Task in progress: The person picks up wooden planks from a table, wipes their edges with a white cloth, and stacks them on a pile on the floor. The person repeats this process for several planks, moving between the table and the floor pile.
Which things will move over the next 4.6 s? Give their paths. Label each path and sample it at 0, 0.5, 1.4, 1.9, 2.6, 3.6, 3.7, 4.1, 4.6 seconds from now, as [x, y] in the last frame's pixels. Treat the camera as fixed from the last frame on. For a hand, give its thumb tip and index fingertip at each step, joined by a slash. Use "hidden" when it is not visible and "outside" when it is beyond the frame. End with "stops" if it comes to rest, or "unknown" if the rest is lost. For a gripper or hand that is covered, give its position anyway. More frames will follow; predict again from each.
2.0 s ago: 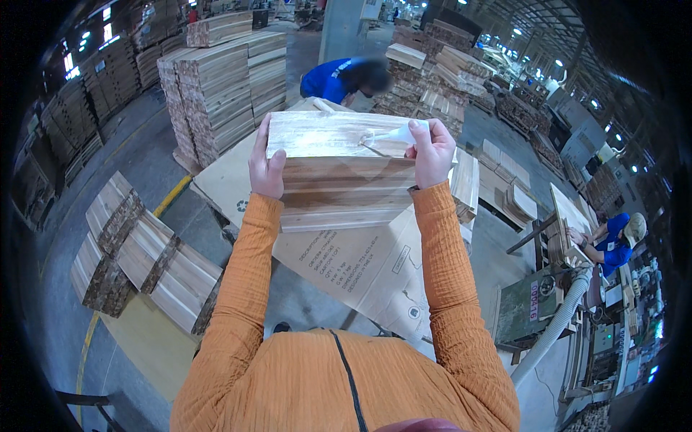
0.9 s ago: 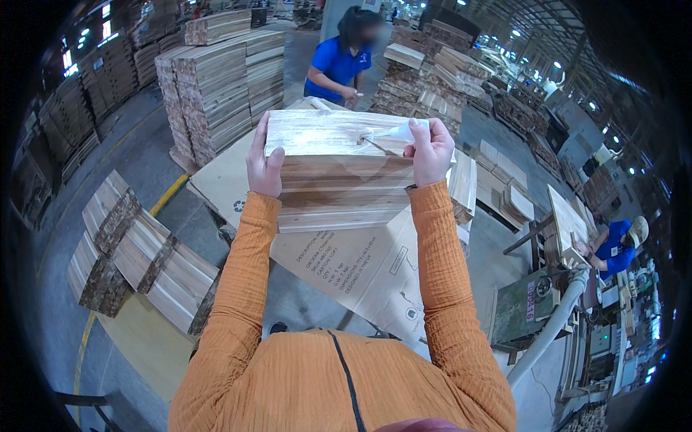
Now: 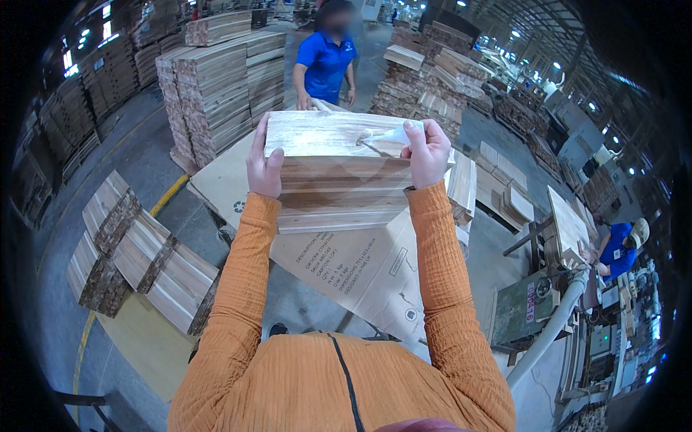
small white glue bottle: [402, 134] [409, 133] [454, 303] [445, 309] stops
bundle of wooden planks: [339, 167] [338, 167] [357, 164] [365, 177] [353, 170] stops
left hand: [280, 146]/[267, 114] [274, 145]/[264, 113] [270, 143]/[265, 112] [265, 182]/[266, 136] [263, 146]/[261, 115] [268, 145]/[265, 114] stops
right hand: [410, 121]/[409, 131] [416, 118]/[415, 130] [444, 305]/[445, 308] [435, 314]/[441, 312] [452, 271]/[451, 271] [464, 164]/[459, 170] [459, 148]/[453, 153] [443, 148]/[442, 148] [448, 147]/[443, 140]

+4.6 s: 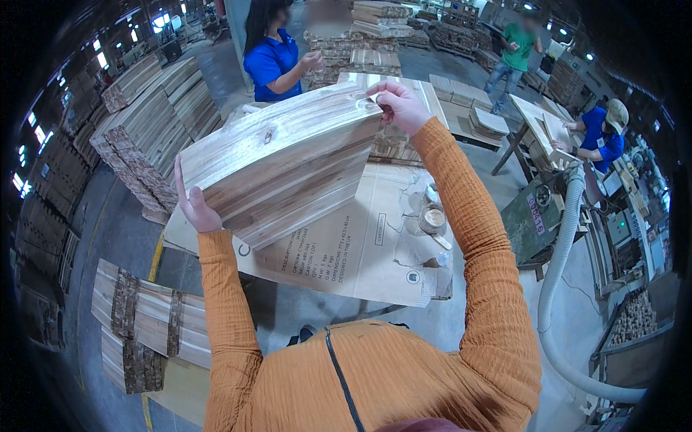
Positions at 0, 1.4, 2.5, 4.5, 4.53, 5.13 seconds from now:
small white glue bottle: [441, 258] [441, 258] [441, 258] [422, 109] [421, 111] [421, 105]
right hand: [376, 100]/[368, 95] [404, 112]/[375, 96] [463, 250]/[470, 239] [421, 107]/[423, 109] stops

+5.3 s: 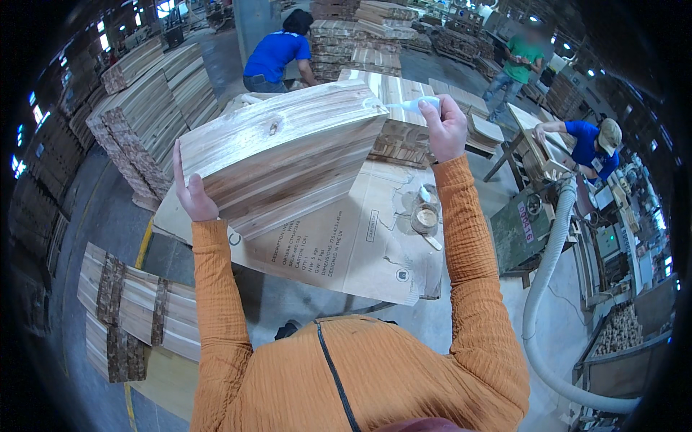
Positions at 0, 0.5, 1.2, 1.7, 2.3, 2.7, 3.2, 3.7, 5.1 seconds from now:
small white glue bottle: [424, 105] [440, 109] [435, 257] [432, 264] stops
bundle of wooden planks: [287, 157] [287, 156] [283, 152] [284, 151] [279, 151] [275, 149] [270, 148] [257, 154] [258, 154]
left hand: [191, 172]/[180, 140] [190, 170]/[180, 138] [172, 154]/[175, 130] [179, 162]/[178, 136] [188, 149]/[180, 126] [189, 150]/[179, 129] [194, 149]/[179, 130] stops
right hand: [423, 102]/[425, 105] [439, 111]/[436, 111] [432, 264]/[438, 260] [448, 256]/[450, 252] [433, 221]/[435, 213] [432, 222]/[435, 215] [366, 97]/[369, 99] [275, 106]/[276, 104] [273, 108]/[273, 89]

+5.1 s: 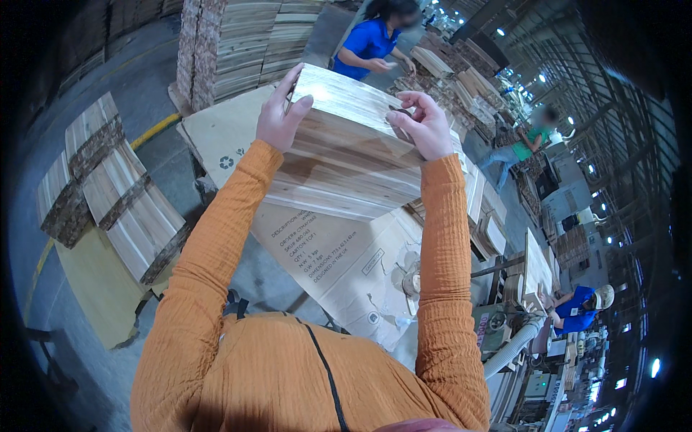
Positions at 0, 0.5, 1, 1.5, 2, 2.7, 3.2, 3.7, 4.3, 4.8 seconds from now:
right hand: [389, 116]/[397, 100] [399, 109]/[401, 100] [385, 138]/[401, 117] [375, 149]/[392, 109] [378, 160]/[391, 114] [370, 158]/[390, 119] [376, 153]/[391, 114] [372, 153]/[388, 114] [373, 154]/[389, 114] [376, 159]/[388, 120]

